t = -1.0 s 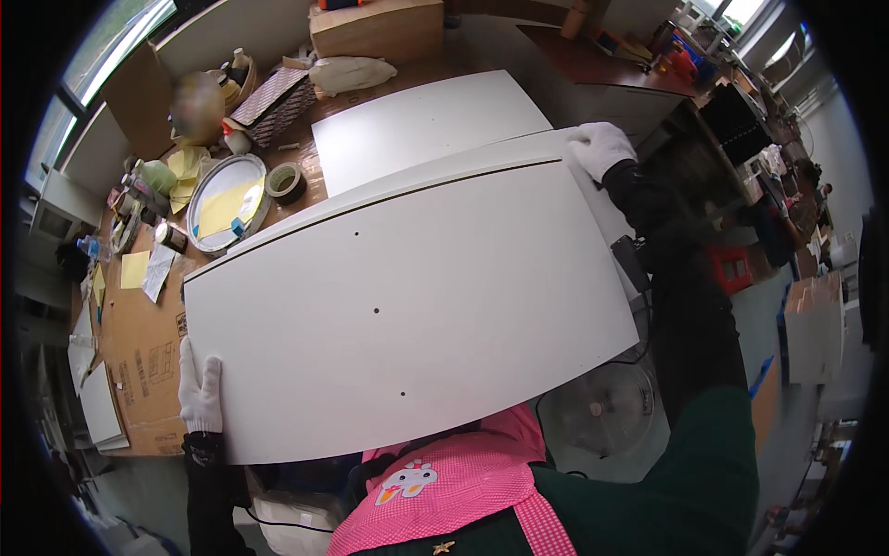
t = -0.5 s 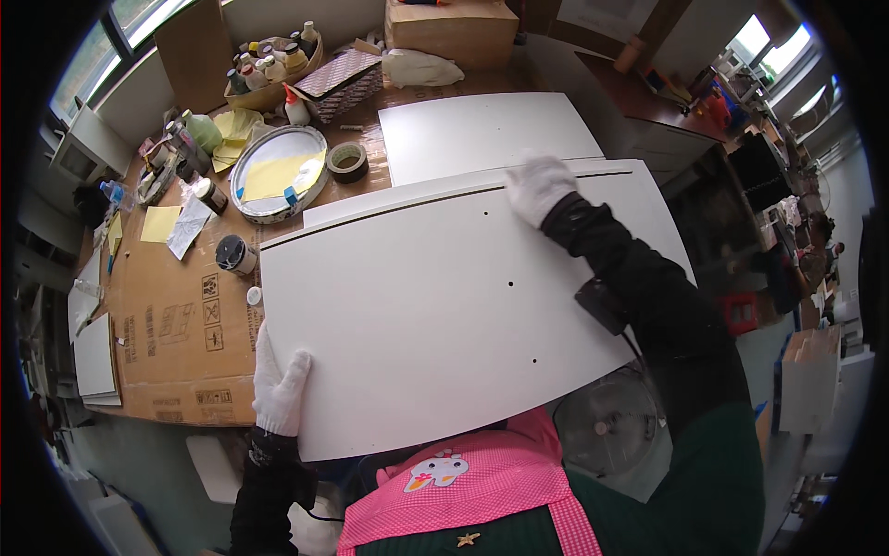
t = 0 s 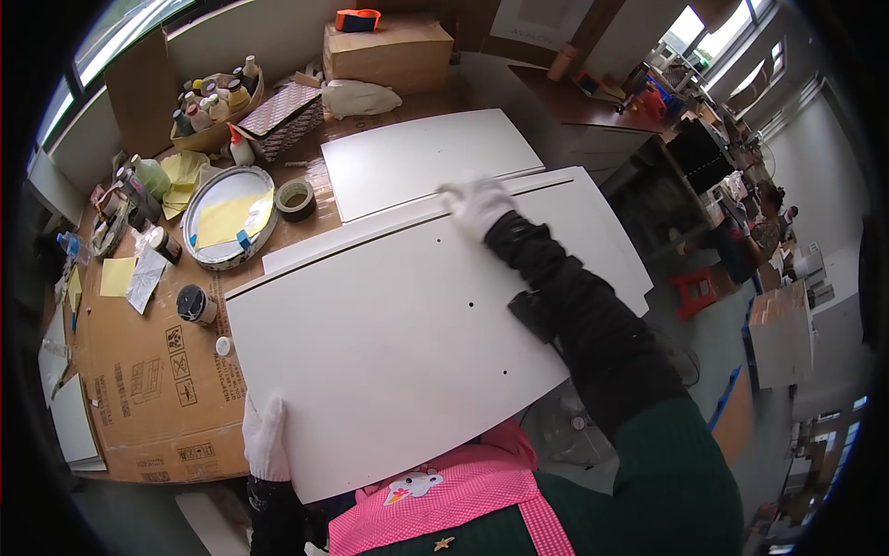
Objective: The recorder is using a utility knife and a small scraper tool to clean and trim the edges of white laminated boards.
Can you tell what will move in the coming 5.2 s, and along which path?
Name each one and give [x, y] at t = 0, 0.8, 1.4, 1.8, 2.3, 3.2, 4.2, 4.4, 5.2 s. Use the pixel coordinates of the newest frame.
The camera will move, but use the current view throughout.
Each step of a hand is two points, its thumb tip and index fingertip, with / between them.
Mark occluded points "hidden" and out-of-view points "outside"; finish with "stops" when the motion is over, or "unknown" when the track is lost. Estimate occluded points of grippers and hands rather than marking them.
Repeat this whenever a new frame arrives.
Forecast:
large white grooved board with three holes: [424, 327] [440, 324] [426, 324] [446, 306] [429, 327] stops
small black-handled scraper blade: hidden hidden hidden [215, 313] [285, 354] [142, 439] [155, 418] [272, 450] [336, 445]
left hand: [277, 402]/[263, 372] [298, 390]/[272, 355] [303, 391]/[273, 355] [304, 389]/[271, 362] [293, 395]/[249, 353] [146, 448]/[149, 429] [156, 429]/[172, 419] [285, 465]/[287, 463] [342, 461]/[333, 459]
right hand: [444, 196]/[444, 192] [296, 258]/[294, 254] [359, 231]/[360, 222] [233, 323]/[232, 309] [315, 328]/[311, 313] [335, 276]/[333, 223] [377, 477]/[337, 450] [515, 324]/[517, 283] [349, 328]/[326, 275]

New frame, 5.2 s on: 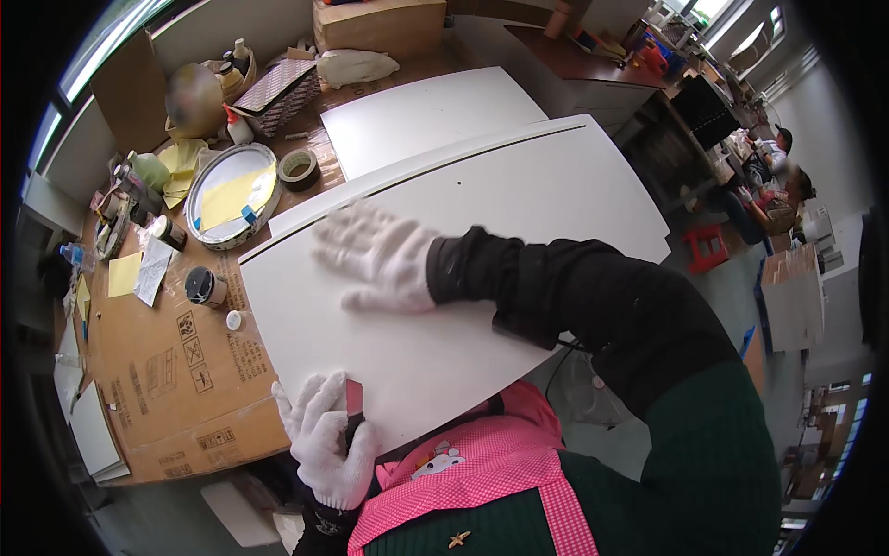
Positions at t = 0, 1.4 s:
right hand: [359, 289]/[331, 237] [513, 176]/[505, 141]

